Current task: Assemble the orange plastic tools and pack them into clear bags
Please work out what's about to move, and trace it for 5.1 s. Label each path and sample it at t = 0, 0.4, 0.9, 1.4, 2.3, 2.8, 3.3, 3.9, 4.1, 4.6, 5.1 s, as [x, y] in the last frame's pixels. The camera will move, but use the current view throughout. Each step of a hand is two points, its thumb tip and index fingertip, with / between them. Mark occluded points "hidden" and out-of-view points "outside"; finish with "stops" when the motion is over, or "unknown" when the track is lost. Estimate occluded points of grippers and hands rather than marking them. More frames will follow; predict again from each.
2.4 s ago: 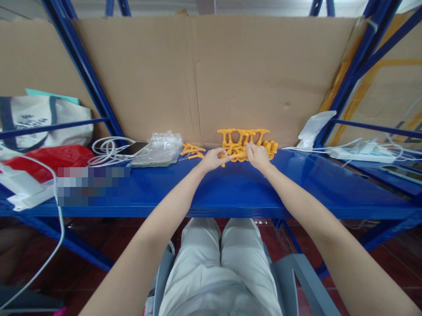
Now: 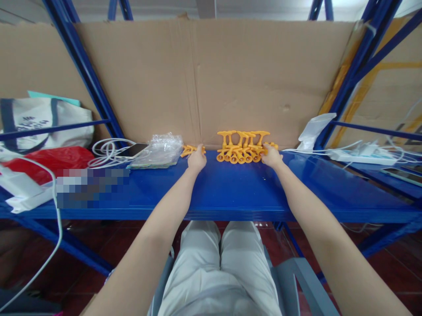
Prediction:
orange T-handle with metal screw: [201, 152] [207, 164] [212, 166] [214, 168] [222, 170] [222, 170] [222, 169] [217, 158] [217, 158] stops
orange corkscrew sleeve: hidden hidden hidden hidden [276, 149] [272, 147] [277, 143] [256, 150] [248, 158] [245, 156] [238, 155]
left hand: [202, 155]/[202, 145] [206, 158]/[205, 154] [211, 160]/[206, 161] [213, 162]/[208, 159] [217, 172]/[217, 172] [219, 172]/[217, 172] [220, 172]/[217, 172] [216, 163]/[215, 160] [216, 163]/[215, 159] [217, 162]/[217, 157] [218, 161]/[219, 156]
right hand: [262, 154]/[262, 144] [270, 154]/[264, 147] [267, 156]/[258, 150] [266, 154]/[262, 149] [275, 148]/[272, 145] [262, 150]/[261, 150] [268, 143]/[267, 144] [252, 155]/[249, 146] [245, 163]/[241, 157] [245, 159]/[239, 154] [240, 161]/[235, 151]

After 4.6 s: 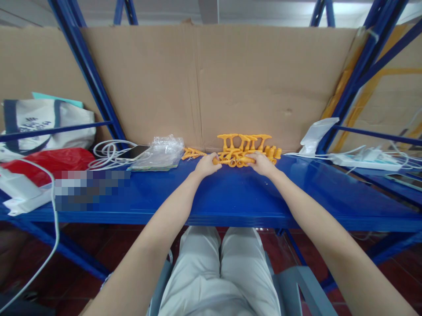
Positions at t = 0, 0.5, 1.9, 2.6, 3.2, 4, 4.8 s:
orange T-handle with metal screw: [221, 162] [223, 160] [223, 160] [224, 161] [224, 156] [250, 151] [249, 151]
orange corkscrew sleeve: [247, 160] [240, 159] [239, 159] [240, 160] [240, 156] [255, 158] [255, 157]
orange T-handle with metal screw: hidden hidden hidden hidden [190, 156] [190, 156] [203, 156]
left hand: [218, 165]/[219, 161] [219, 165]/[220, 159] [220, 164]/[221, 159] [220, 164]/[223, 158] [222, 160]/[223, 150] [197, 164]/[198, 160] [206, 152]/[209, 152]
right hand: [247, 163]/[240, 157] [241, 164]/[237, 154] [240, 162]/[240, 156] [241, 150]/[245, 166] [243, 151]/[246, 155] [256, 159]/[253, 154] [255, 158]/[253, 152]

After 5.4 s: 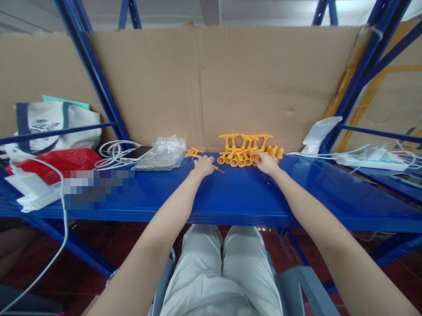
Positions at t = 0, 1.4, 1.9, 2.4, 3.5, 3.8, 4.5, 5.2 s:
orange T-handle with metal screw: [214, 167] [215, 169] [218, 169] [225, 166] [224, 159] stops
orange corkscrew sleeve: hidden [274, 149] hidden hidden [241, 159] stops
left hand: [210, 166]/[215, 161] [211, 168]/[214, 166] [212, 169]/[215, 167] [222, 169]/[223, 165] [221, 166]/[222, 158] stops

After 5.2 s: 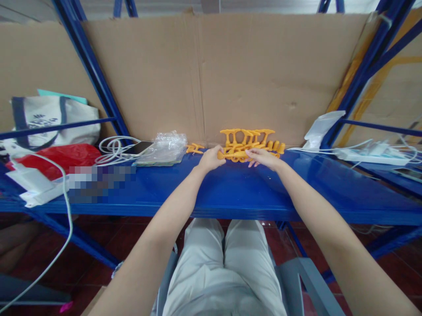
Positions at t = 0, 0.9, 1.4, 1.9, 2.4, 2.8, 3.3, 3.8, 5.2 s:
orange T-handle with metal screw: [225, 155] [226, 155] [226, 154] [226, 155] [226, 154] [225, 155] [224, 155] [236, 140] [244, 145]
orange corkscrew sleeve: [240, 154] [242, 154] [241, 154] [241, 154] [241, 154] [241, 155] [240, 155] [251, 142] [251, 151]
left hand: [222, 161]/[223, 154] [223, 160]/[223, 153] [223, 160]/[223, 154] [224, 159]/[223, 153] [224, 159]/[223, 153] [223, 159]/[222, 153] [222, 160]/[222, 154] [215, 150]/[211, 138] [201, 156]/[204, 154]
right hand: [242, 152]/[244, 156] [244, 145]/[247, 159] [241, 157]/[241, 157] [241, 146]/[243, 161] [243, 146]/[245, 160] [245, 142]/[243, 155] [242, 155]/[241, 156] [252, 143]/[253, 141] [251, 152]/[249, 152]

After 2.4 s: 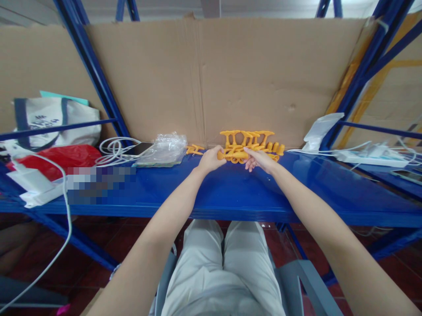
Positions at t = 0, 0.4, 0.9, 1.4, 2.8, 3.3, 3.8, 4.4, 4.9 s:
orange T-handle with metal screw: [226, 155] [225, 156] [224, 156] [236, 142] [244, 146] hidden hidden hidden hidden
orange corkscrew sleeve: [241, 155] [240, 156] [239, 157] [251, 143] [251, 152] [250, 154] [250, 154] hidden hidden
orange T-handle with metal screw: hidden hidden [192, 150] [192, 150] [194, 151] [209, 155] [218, 163] [222, 163] [223, 164]
left hand: [224, 160]/[222, 154] [223, 161]/[222, 154] [222, 161]/[221, 155] [215, 152]/[211, 139] [201, 157]/[204, 155] [211, 150]/[214, 150] [222, 165]/[224, 165] [224, 167]/[228, 166] [224, 167]/[229, 167]
right hand: [242, 147]/[244, 162] [245, 143]/[242, 157] [241, 156]/[241, 157] [251, 145]/[252, 143] [250, 153]/[249, 153] [250, 154]/[249, 153] [251, 155]/[250, 153] [260, 148]/[257, 145] [285, 146]/[285, 139]

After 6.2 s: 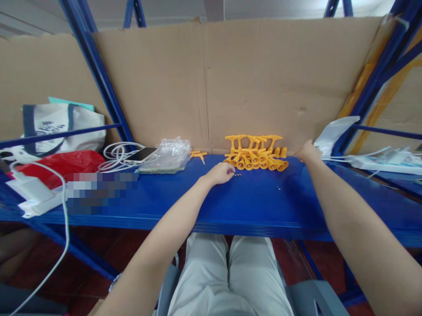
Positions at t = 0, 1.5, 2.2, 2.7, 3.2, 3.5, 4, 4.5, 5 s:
orange T-handle with metal screw: [229, 171] [225, 168] [231, 166] stops
orange corkscrew sleeve: [299, 154] [252, 166] [248, 166] [249, 164] [248, 163] stops
left hand: [231, 174]/[235, 174] [221, 174]/[224, 167] [228, 171]/[229, 164] [229, 170]/[229, 161] stops
right hand: [296, 153]/[305, 145] [253, 172]/[249, 164] [247, 163]/[250, 165] [252, 158]/[255, 167] [249, 162]/[249, 162] [250, 155]/[254, 167] [251, 152]/[256, 168] [249, 164]/[248, 158] [248, 159]/[254, 167]

